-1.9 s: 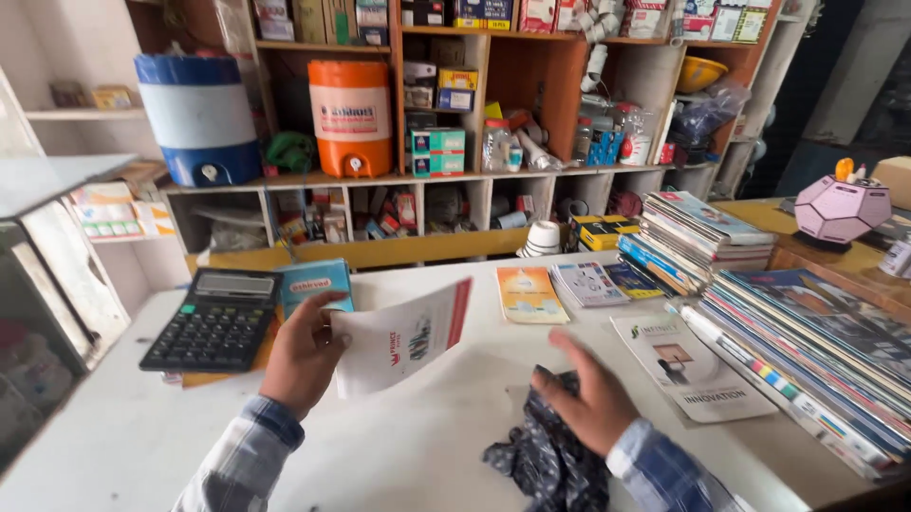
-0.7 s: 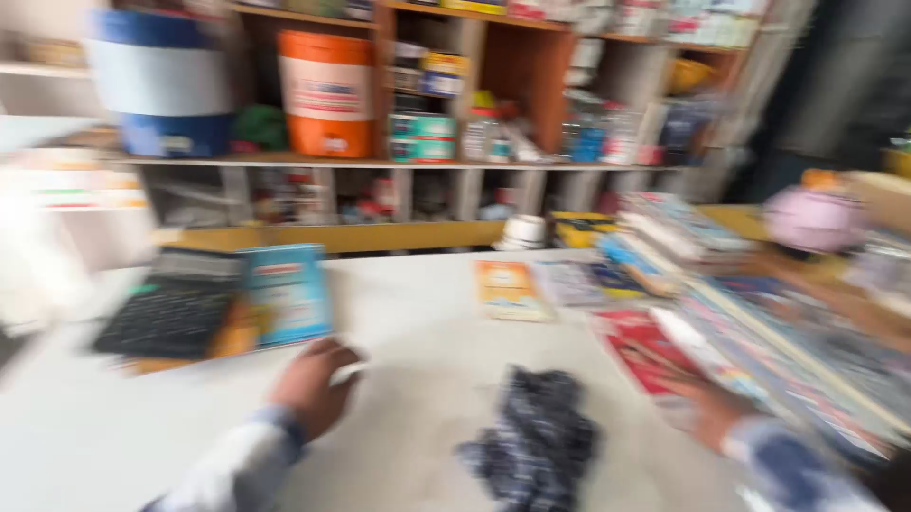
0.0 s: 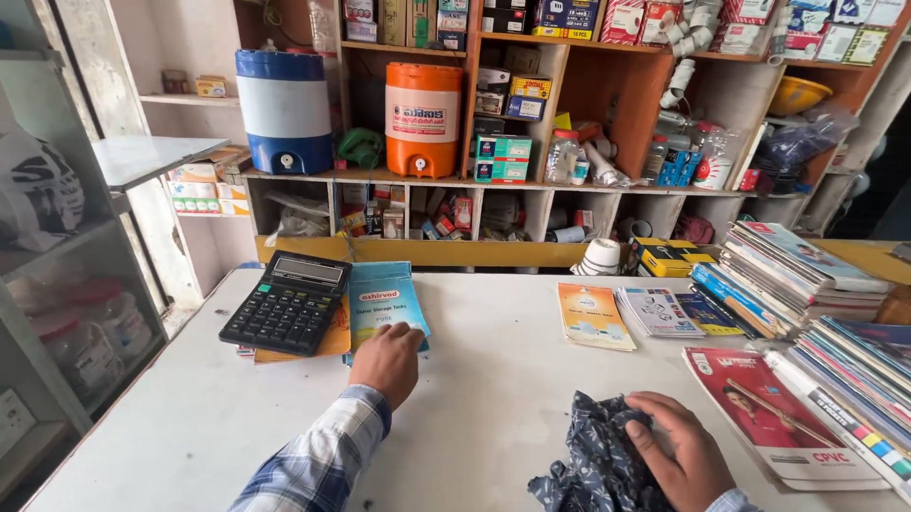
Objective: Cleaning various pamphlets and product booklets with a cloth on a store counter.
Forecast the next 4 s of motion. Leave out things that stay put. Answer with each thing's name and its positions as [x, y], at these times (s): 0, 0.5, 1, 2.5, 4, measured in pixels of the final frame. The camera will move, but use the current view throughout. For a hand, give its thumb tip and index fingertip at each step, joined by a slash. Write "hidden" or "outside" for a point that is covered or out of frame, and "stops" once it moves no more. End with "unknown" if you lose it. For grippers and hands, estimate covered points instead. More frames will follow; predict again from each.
dark patterned cloth: [598, 458] [679, 466] [593, 432] [521, 440] outside
blue Ashirvad water tank pamphlet: [386, 306] [559, 450] [584, 474] [600, 442] [608, 484]
left hand: [411, 350]/[421, 342] [483, 397]/[492, 380] [516, 463]/[511, 417] [513, 504]/[482, 404] [533, 500]/[517, 454]
right hand: [631, 428]/[630, 404] [677, 445]/[687, 413] [583, 456]/[573, 419] [521, 447]/[505, 389] outside/[735, 474]

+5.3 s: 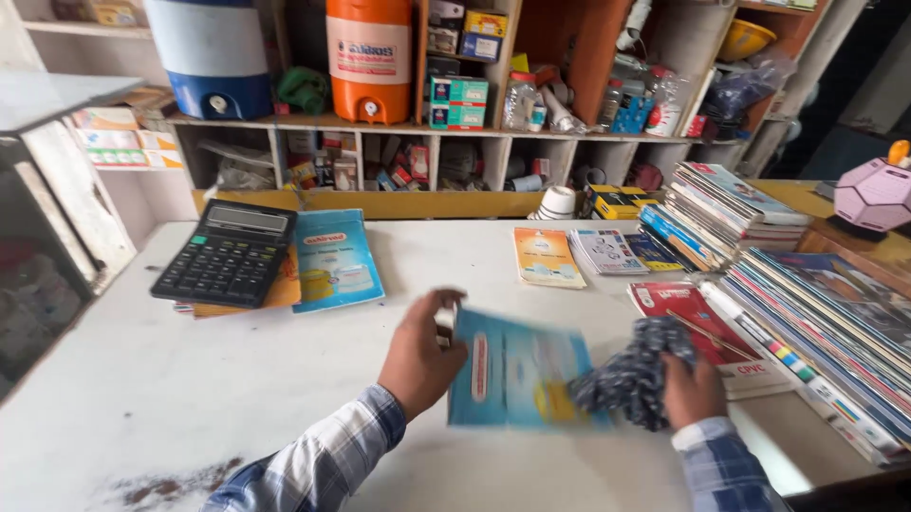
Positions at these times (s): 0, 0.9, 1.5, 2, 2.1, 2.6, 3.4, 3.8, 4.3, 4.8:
dark patterned cloth: [636, 375] [496, 335] [471, 353] [475, 375] [475, 375] [431, 346] [390, 337] [518, 355] [562, 329] [600, 367]
blue Ashirvad water tank pamphlet: [524, 373] [457, 371] [498, 366] [486, 385] [486, 385] [484, 380] [478, 376] [471, 379] [509, 376] [504, 370]
left hand: [459, 356]/[462, 308] [435, 447]/[446, 428] [421, 385]/[419, 365] [395, 355]/[404, 342] [401, 334]/[403, 320] [476, 394]/[467, 350] [409, 369]/[421, 338] [477, 311]/[482, 284] [449, 373]/[443, 335] [447, 366]/[441, 331]
right hand: [660, 355]/[666, 348] [495, 342]/[486, 311] [478, 354]/[469, 318] [508, 342]/[501, 311] [523, 337]/[516, 319] [523, 356]/[523, 314] [538, 367]/[526, 317] [522, 345]/[529, 295] [543, 355]/[542, 325] [574, 404]/[569, 365]

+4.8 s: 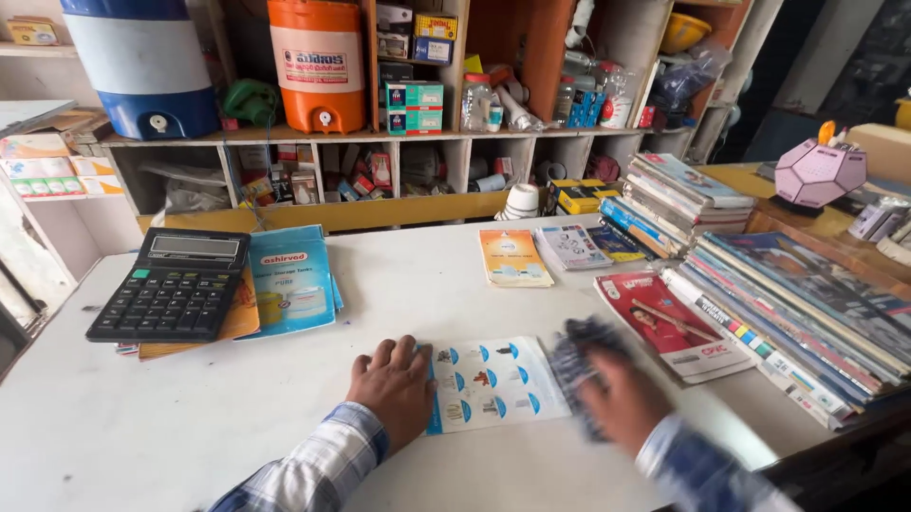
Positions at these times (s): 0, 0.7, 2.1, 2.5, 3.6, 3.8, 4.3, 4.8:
dark patterned cloth: [587, 367] [569, 376] [582, 388] [573, 366] [573, 372] [607, 370] [468, 369] [458, 388]
blue Ashirvad water tank pamphlet: [488, 383] [575, 251] [716, 290] [694, 309] [659, 309] stops
blue Ashirvad water tank pamphlet: [290, 280] [290, 280] [290, 280] [290, 280] [437, 350] [473, 372] [486, 411] [481, 406]
left hand: [429, 383]/[420, 346] [535, 239]/[537, 230] [729, 357]/[704, 322] [612, 289]/[613, 269] [463, 404]/[467, 392] [482, 395]/[480, 385] [419, 369]/[428, 367] [397, 371]/[417, 343]
right hand: [564, 407]/[556, 366] [550, 430]/[545, 390] [524, 407]/[520, 389] [522, 401]/[517, 388] [567, 385]/[569, 358] [622, 359]/[623, 343] [482, 386]/[491, 363] [467, 413]/[467, 354]

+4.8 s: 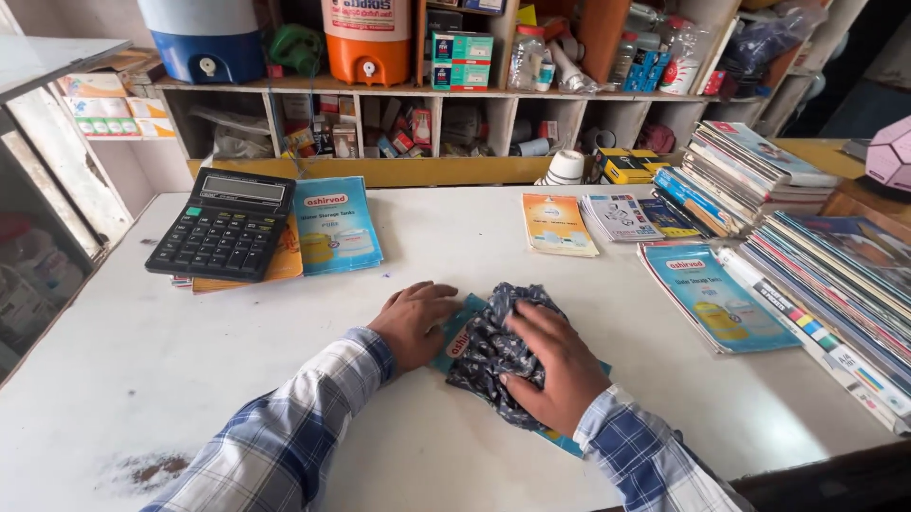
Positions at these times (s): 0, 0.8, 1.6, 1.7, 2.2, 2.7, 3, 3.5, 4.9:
dark patterned cloth: [501, 353] [502, 343] [485, 337] [517, 314] [484, 329] [665, 349] [516, 371] [660, 371] [371, 295]
blue Ashirvad water tank pamphlet: [512, 373] [510, 380] [519, 356] [523, 368] [541, 356] [521, 357] [518, 345] [524, 351] [512, 347]
left hand: [437, 329]/[458, 303] [451, 318]/[466, 291] [456, 313]/[462, 287] [458, 314]/[464, 289] [453, 310]/[460, 287] [453, 312]/[457, 287] [456, 311]/[458, 282] [456, 318]/[447, 292] [428, 278]/[428, 270]
right hand: [506, 377]/[511, 320] [494, 364]/[499, 322] [501, 363]/[486, 331] [510, 340]/[501, 311] [487, 369]/[475, 335] [654, 369]/[653, 340] [540, 382]/[536, 341] [650, 388]/[653, 356] [583, 377]/[586, 357]

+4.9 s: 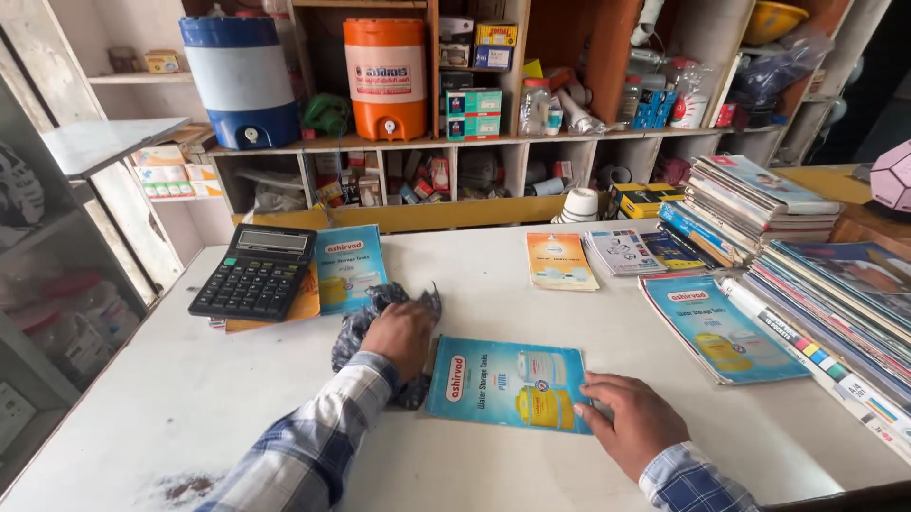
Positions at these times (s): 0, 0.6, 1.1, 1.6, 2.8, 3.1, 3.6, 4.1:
dark patterned cloth: [382, 338] [636, 397] [782, 390] [510, 356] [452, 406] [471, 394] [470, 432] [510, 334]
blue Ashirvad water tank pamphlet: [508, 383] [511, 391] [518, 387] [489, 397] [514, 395] [522, 398] [520, 389] [491, 389]
left hand: [432, 321]/[433, 314] [458, 354]/[442, 343] [433, 408]/[449, 406] [423, 436]/[429, 427] [430, 433]/[410, 364] [444, 444]/[430, 366] [429, 425]/[440, 369] [445, 423]/[437, 378]
right hand: [583, 411]/[586, 392] [649, 368]/[673, 352] [788, 382]/[825, 366] [505, 407]/[499, 363] [476, 440]/[454, 379] [482, 431]/[464, 373] [489, 501]/[454, 438] [519, 373]/[512, 335]

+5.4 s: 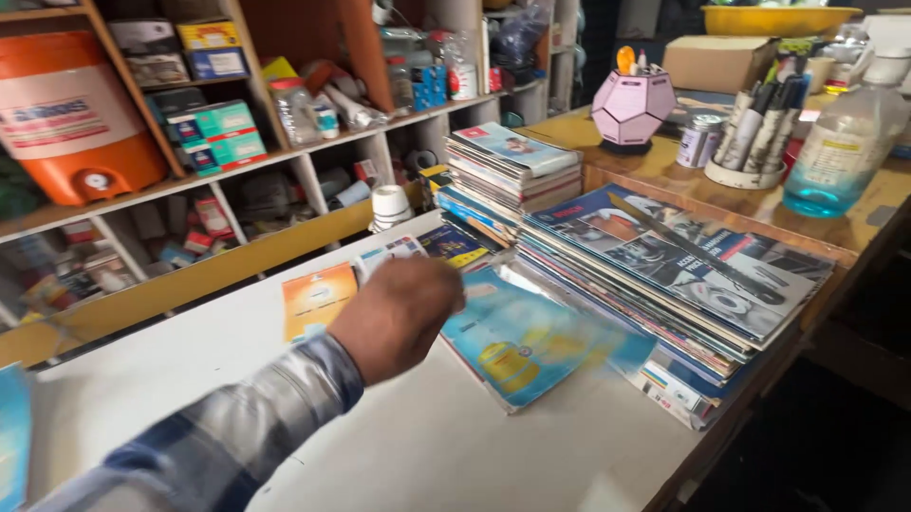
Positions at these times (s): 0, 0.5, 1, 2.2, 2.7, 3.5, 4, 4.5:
dark patterned cloth: hidden hidden outside [404, 423] outside outside outside outside
blue Ashirvad water tank pamphlet: [548, 324] [523, 338] [528, 346] stops
blue Ashirvad water tank pamphlet: [13, 434] [13, 434] [13, 434] outside outside outside [395, 500] [394, 492]
left hand: [440, 310]/[452, 300] [453, 331]/[457, 327] [321, 375]/[318, 352] outside outside outside outside outside

